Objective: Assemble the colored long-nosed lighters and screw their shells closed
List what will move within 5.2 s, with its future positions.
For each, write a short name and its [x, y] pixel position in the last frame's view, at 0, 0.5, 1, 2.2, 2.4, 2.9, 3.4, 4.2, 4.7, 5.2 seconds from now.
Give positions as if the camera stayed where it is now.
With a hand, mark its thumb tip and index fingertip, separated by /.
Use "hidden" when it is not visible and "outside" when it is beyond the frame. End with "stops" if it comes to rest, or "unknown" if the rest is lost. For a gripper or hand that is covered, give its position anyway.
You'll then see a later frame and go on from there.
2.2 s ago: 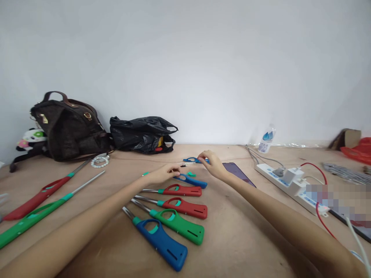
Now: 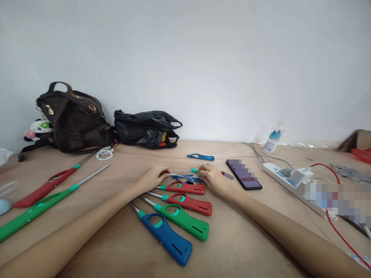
blue lighter bottom shell: [189, 179] [190, 180] [190, 180] [190, 181] [190, 180] [191, 180] [183, 180] stops
right hand: [201, 176]/[198, 180] [202, 176]/[199, 180] [202, 176]/[199, 181] [202, 177]/[199, 180] [202, 177]/[199, 180] [200, 176]/[198, 178] [184, 177]/[182, 178] [182, 176]/[180, 176] stops

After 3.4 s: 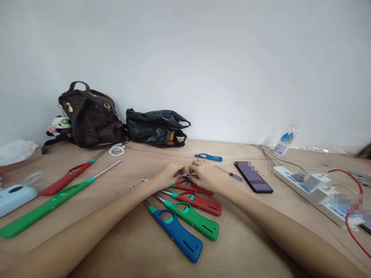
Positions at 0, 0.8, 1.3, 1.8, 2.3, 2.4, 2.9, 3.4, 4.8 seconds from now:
blue lighter bottom shell: [191, 178] [189, 178] [189, 178] [188, 177] [202, 178] [201, 179] [197, 178] stops
left hand: [178, 176]/[183, 177] [179, 176]/[182, 177] [178, 175]/[183, 177] [178, 175]/[182, 177] [178, 175]/[182, 178] [178, 175]/[181, 178] [178, 175]/[181, 178] [181, 175]/[193, 176] [180, 174]/[196, 173]
right hand: [192, 175]/[191, 176] [191, 174]/[188, 174] [192, 173]/[189, 175] [190, 173]/[187, 175] [206, 168]/[204, 170] [209, 175]/[208, 176] [205, 179]/[204, 181] [203, 179]/[198, 177] [203, 179]/[201, 181]

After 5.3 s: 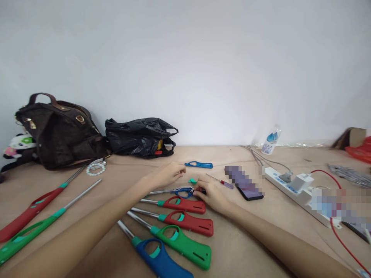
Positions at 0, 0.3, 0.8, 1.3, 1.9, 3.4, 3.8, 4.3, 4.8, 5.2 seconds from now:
metal lighter nozzle with wired mechanism: [165, 192] [167, 191] [167, 191] [150, 195] stops
teal lighter trigger: [193, 181] [193, 181] [192, 180] [179, 186] [181, 187] [188, 194] stops
left hand: [182, 175]/[184, 177] [196, 167]/[200, 164] [189, 180]/[191, 181] [185, 189]/[179, 186] [183, 188]/[181, 186] [185, 191]/[189, 193] [186, 192]/[189, 192] [184, 190]/[187, 191] stops

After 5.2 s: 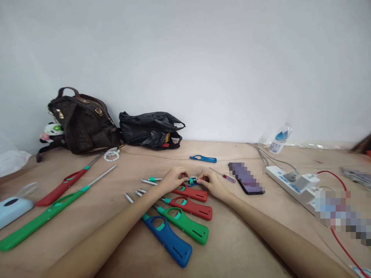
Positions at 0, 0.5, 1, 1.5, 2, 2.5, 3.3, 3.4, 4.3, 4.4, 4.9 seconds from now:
left hand: [188, 179]/[189, 180] [181, 178]/[189, 181] [181, 178]/[186, 183] [181, 179]/[186, 183] [186, 179]/[187, 183] [189, 181]/[188, 184] [183, 176]/[186, 177] [183, 177]/[186, 178] [181, 175]/[185, 177] [178, 173]/[182, 175] [176, 178]/[179, 181]

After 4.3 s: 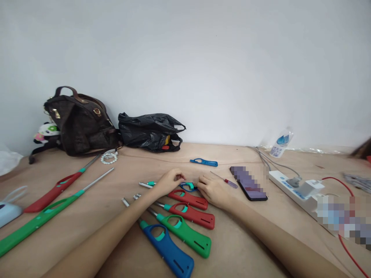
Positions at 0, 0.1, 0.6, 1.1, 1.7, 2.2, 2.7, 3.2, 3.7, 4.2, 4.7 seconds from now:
blue lighter top shell: [204, 162] [204, 162] [204, 162] [202, 162] [202, 170] [194, 179] [191, 184] [192, 185] [192, 185] [192, 186] [194, 182]
metal lighter nozzle with wired mechanism: [157, 184] [157, 184] [155, 184] [155, 184] [156, 184] [156, 184] [155, 184] [155, 185] [156, 184] [156, 184] [160, 175]
teal nozzle collar: [151, 184] [151, 184] [149, 185] [150, 184] [150, 184] [150, 184] [150, 184] [149, 185] [149, 184] [150, 184] [152, 174]
left hand: [182, 179]/[185, 181] [179, 178]/[183, 179] [176, 182]/[179, 186] [176, 182]/[179, 187] [175, 184]/[179, 186] [175, 184]/[181, 179] [174, 186]/[180, 183] [178, 186]/[181, 183] [178, 184]/[179, 184] [177, 185]/[180, 185] [174, 180]/[182, 180]
right hand: [199, 187]/[197, 191] [199, 187]/[197, 191] [199, 188]/[196, 189] [207, 164]/[205, 161] [203, 174]/[205, 172] [201, 185]/[199, 180] [197, 190]/[193, 182] [199, 191]/[195, 184] [197, 189]/[195, 186] [197, 190]/[194, 183] [199, 188]/[199, 185]

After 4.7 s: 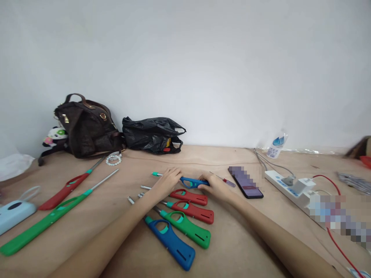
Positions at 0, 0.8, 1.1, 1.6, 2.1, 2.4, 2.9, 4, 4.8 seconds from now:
blue lighter bottom shell: [194, 184] [199, 185] [202, 185] [214, 179] [209, 184] [209, 186] [209, 188] [195, 189] [196, 189]
blue lighter top shell: [194, 181] [198, 183] [200, 183] [214, 177] [209, 182] [209, 185] [209, 186] [195, 187] [197, 187]
metal lighter nozzle with wired mechanism: [162, 175] [167, 177] [168, 178] [185, 170] [169, 181] [167, 183] [166, 185] [159, 180] [159, 180]
teal nozzle collar: [155, 174] [160, 175] [160, 177] [173, 167] [184, 178] [192, 185] [192, 186] hidden [171, 183]
left hand: [176, 179]/[183, 180] [184, 183]/[192, 182] [188, 184]/[194, 183] [173, 171]/[174, 164] [186, 182]/[184, 185] [186, 184]/[186, 190] [188, 186]/[188, 190] [193, 189]/[197, 187] [196, 189]/[197, 190]
right hand: [199, 186]/[199, 184] [195, 189]/[195, 186] [195, 185]/[195, 186] [202, 177]/[204, 178] [197, 182]/[198, 185] [197, 182]/[197, 188] [197, 184]/[196, 190] [222, 182]/[219, 185] [214, 190]/[213, 192]

